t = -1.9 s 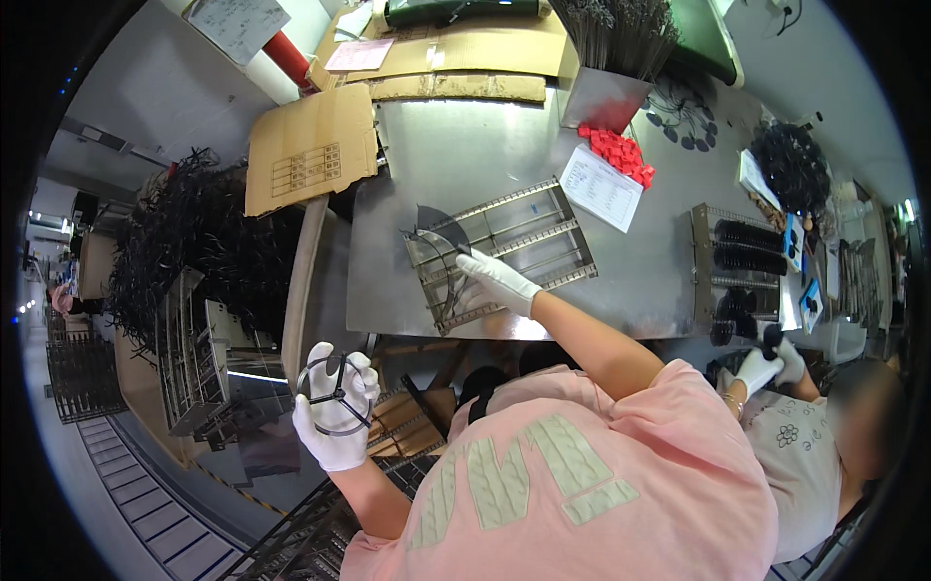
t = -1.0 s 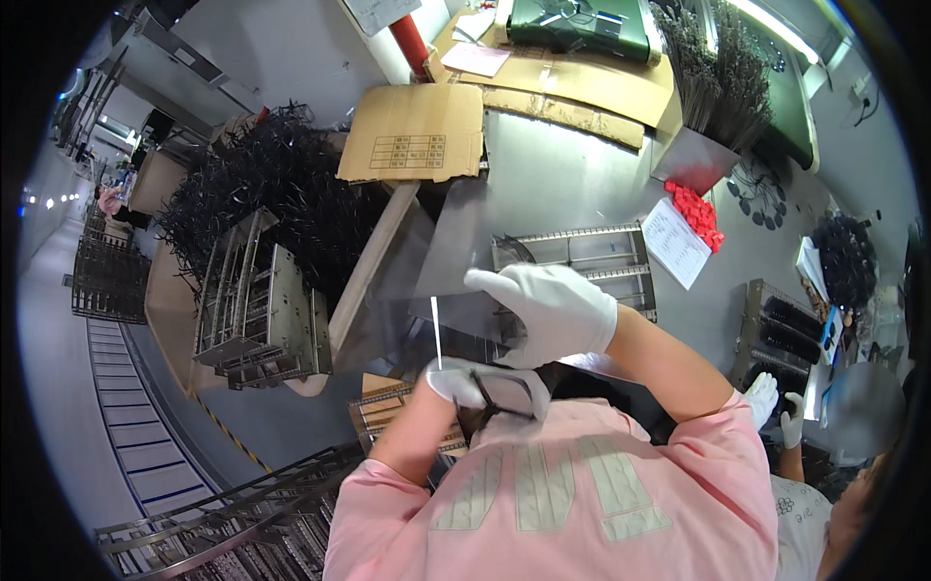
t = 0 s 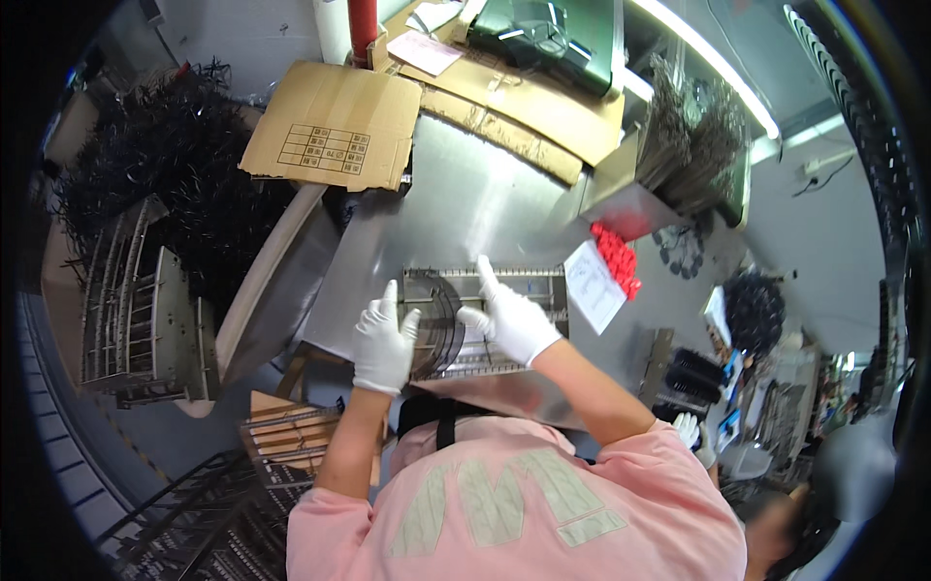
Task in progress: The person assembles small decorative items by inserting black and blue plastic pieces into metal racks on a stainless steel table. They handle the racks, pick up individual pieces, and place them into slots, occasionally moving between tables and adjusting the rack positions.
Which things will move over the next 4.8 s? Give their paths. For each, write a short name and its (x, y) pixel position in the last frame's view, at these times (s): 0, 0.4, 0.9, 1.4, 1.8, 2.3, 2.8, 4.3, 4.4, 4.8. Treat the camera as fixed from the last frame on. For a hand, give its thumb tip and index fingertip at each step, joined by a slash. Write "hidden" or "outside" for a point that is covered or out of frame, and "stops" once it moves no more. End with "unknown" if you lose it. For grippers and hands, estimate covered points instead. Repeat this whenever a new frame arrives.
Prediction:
black ring-shaped plastic sprue: (547, 39) (547, 39) (511, 62) (375, 340) (394, 400) (301, 396) (446, 463) hidden hidden hidden
curved tinted visor lens: hidden hidden hidden (445, 378) (476, 288) (448, 288) (478, 332) stops
curved tinted visor lens: hidden hidden hidden (388, 234) (352, 217) (261, 265) (433, 314) (503, 255) (501, 259) (468, 291)
left hand: (419, 314)/(394, 279) (477, 348)/(455, 297) (478, 356)/(449, 299) (384, 348)/(402, 269) (415, 388)/(409, 300) (282, 417)/(257, 305) (403, 477)/(426, 358) (306, 404)/(356, 399) (213, 359)/(275, 353) (445, 316)/(439, 261)
right hand: (464, 314)/(488, 258) (515, 100)/(539, 75) (512, 113)/(538, 86) (480, 383)/(442, 344) (476, 323)/(496, 254) (455, 326)/(445, 308) (436, 365)/(457, 260) (489, 303)/(488, 263) (493, 301)/(489, 270) (473, 313)/(464, 297)

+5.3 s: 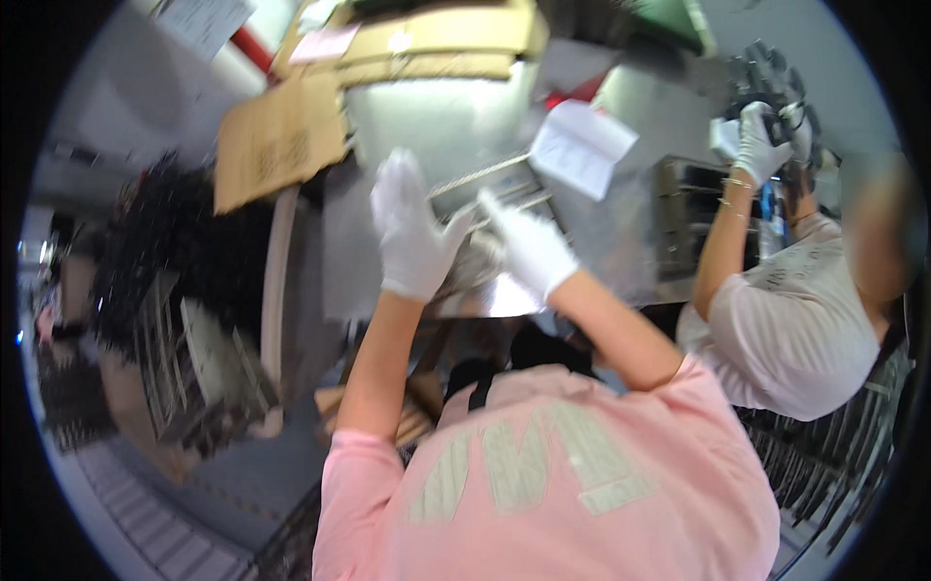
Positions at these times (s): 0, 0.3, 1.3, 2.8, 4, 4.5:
left hand: (462, 220)/(408, 169) (447, 231)/(413, 184) (527, 427)/(526, 397) (682, 521)/(678, 517) (767, 513)/(767, 504) (814, 489)/(815, 484)
right hand: (474, 247)/(483, 199) (593, 346)/(597, 313) (622, 474)/(627, 459) (628, 544)/(624, 541) (740, 527)/(739, 523) (713, 536)/(709, 537)

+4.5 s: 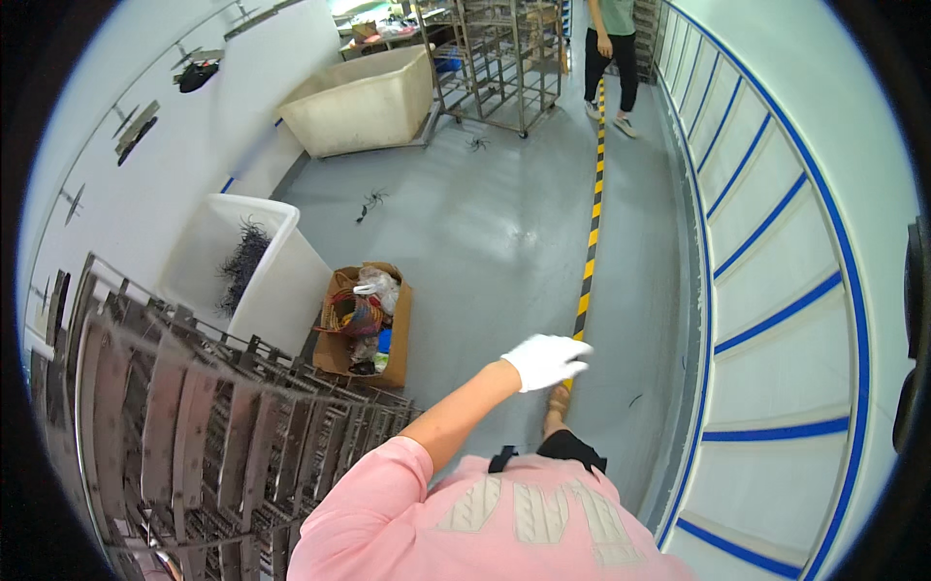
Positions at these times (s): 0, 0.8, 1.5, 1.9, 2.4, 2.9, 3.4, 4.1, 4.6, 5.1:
clipboard with white paper: hidden hidden hidden hidden (443, 3) (443, 3) (443, 3) (430, 14) (429, 5) (411, 23)
left hand: (572, 371)/(571, 354) (465, 139)/(456, 138) (508, 128)/(501, 137) (587, 52)/(585, 55) (569, 23)/(564, 27) (539, 17)/(533, 20) (490, 13)/(485, 17) (439, 22)/(438, 27) (437, 15)/(436, 19) (421, 34)/(419, 37)
right hand: (623, 530)/(624, 532) (579, 183)/(580, 188) (614, 128)/(616, 136) (641, 135)/(642, 139) (600, 55)/(601, 59) (547, 33)/(548, 37) (480, 19)/(478, 23) (430, 18)/(428, 20) (433, 13)/(431, 16) (426, 15)/(424, 17)

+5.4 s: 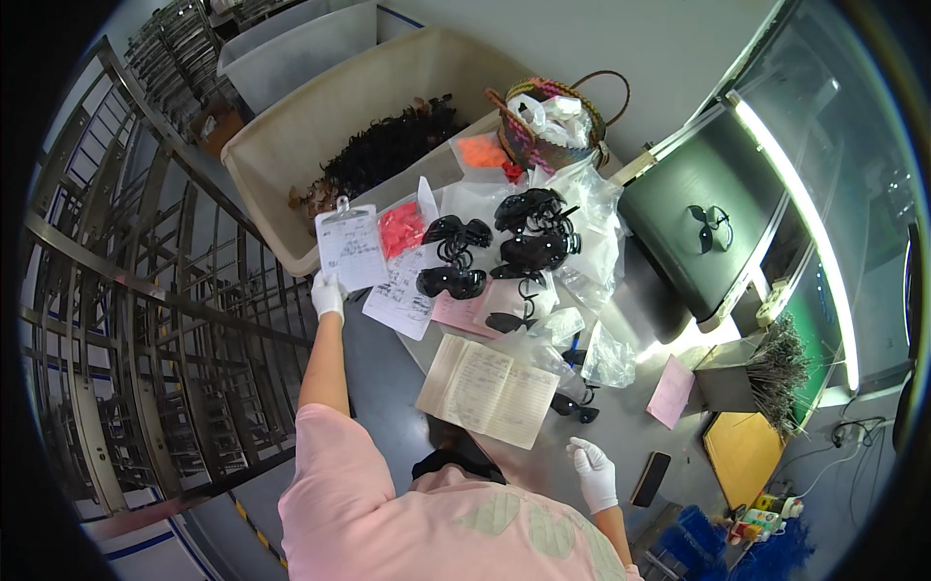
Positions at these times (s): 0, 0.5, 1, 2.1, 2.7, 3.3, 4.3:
slotted metal rack: hidden hidden hidden hidden hidden (273, 422) (577, 475)
black sprue with sunglass lenses: (577, 398) (577, 398) (577, 398) (577, 398) (577, 398) (577, 398) (637, 402)
left hand: (333, 272)/(330, 265) (339, 283)/(331, 283) (199, 485)/(181, 480) (203, 319)/(173, 322) (226, 422)/(220, 404) (281, 449)/(267, 416) (544, 503)/(546, 477)
right hand: (576, 452)/(572, 440) (570, 446)/(568, 437) (538, 462)/(530, 453) (503, 494)/(500, 479) (488, 523)/(485, 510) (500, 535)/(503, 522) (651, 420)/(641, 400)

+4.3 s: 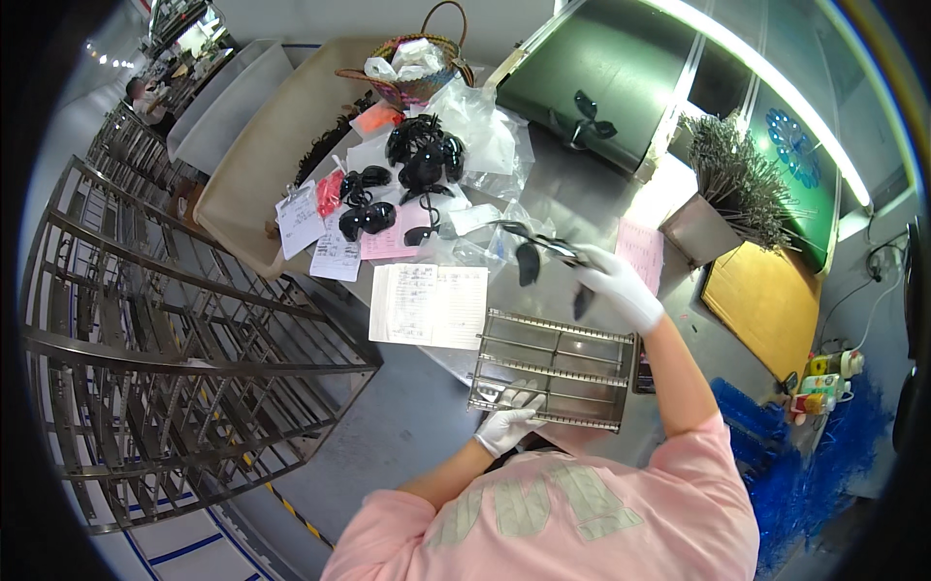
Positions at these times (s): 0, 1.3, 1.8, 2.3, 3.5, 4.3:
black sprue with sunglass lenses: (550, 254) (651, 324) (675, 358) (676, 368) (489, 305) (493, 454)
bunch of clear plastic bags: (502, 232) (502, 232) (537, 237) (509, 191) outside hidden
left hand: (529, 412)/(527, 384) (509, 221)/(501, 179) (512, 220)/(516, 217) (485, 192)/(484, 186) outside (460, 471)/(464, 470)
right hand: (582, 272)/(564, 255) (668, 351)/(663, 333) (678, 383)/(676, 365) (682, 397)/(682, 378) (510, 321)/(503, 298) (499, 458)/(489, 447)

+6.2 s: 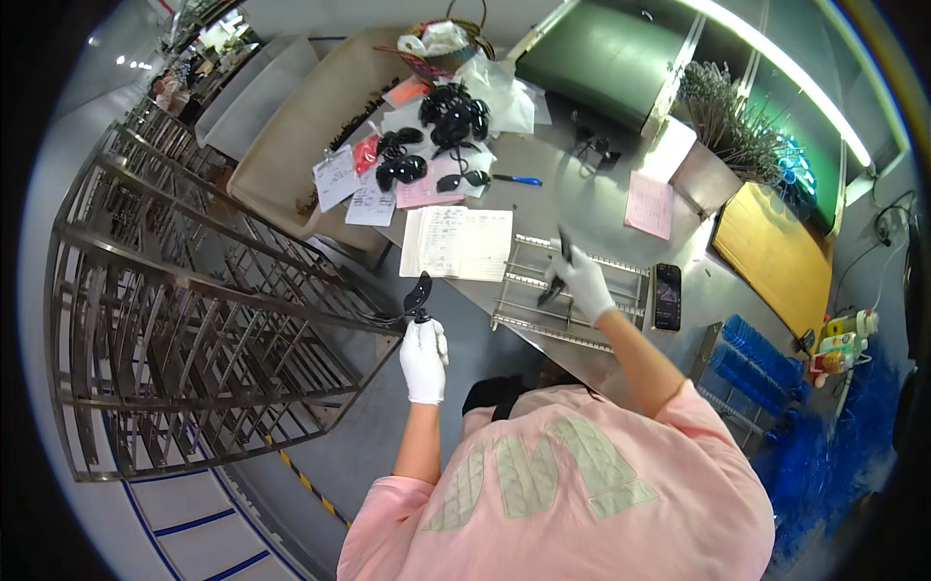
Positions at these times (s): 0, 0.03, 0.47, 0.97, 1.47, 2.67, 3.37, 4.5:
black sprue with sunglass lenses: (416, 312) (418, 309) (447, 268) (366, 206) hidden hidden hidden hidden
black sunglass lens pair: (559, 267) (561, 257) (530, 248) (528, 230) (528, 230) (528, 230) (528, 230) hidden
black sunglass lens pair: (407, 305) (410, 302) (438, 252) (573, 260) (561, 256) (558, 248) (564, 233) hidden
open handwritten notebook: (457, 243) (457, 243) (457, 243) (457, 243) (455, 239) (325, 202) (309, 165) (264, 327)
left hand: (427, 323)/(441, 332) (429, 320)/(443, 330) (457, 282)/(461, 287) (360, 173)/(365, 173) (490, 284)/(484, 281) (293, 240)/(286, 240) (333, 221)/(332, 232) (582, 552)/(583, 551)
right hand: (556, 258)/(549, 250) (555, 251)/(548, 243) (533, 249)/(539, 252) (563, 250)/(560, 240) (558, 252)/(557, 252) (547, 257)/(549, 260) (567, 238)/(573, 236) (425, 523)/(419, 512)

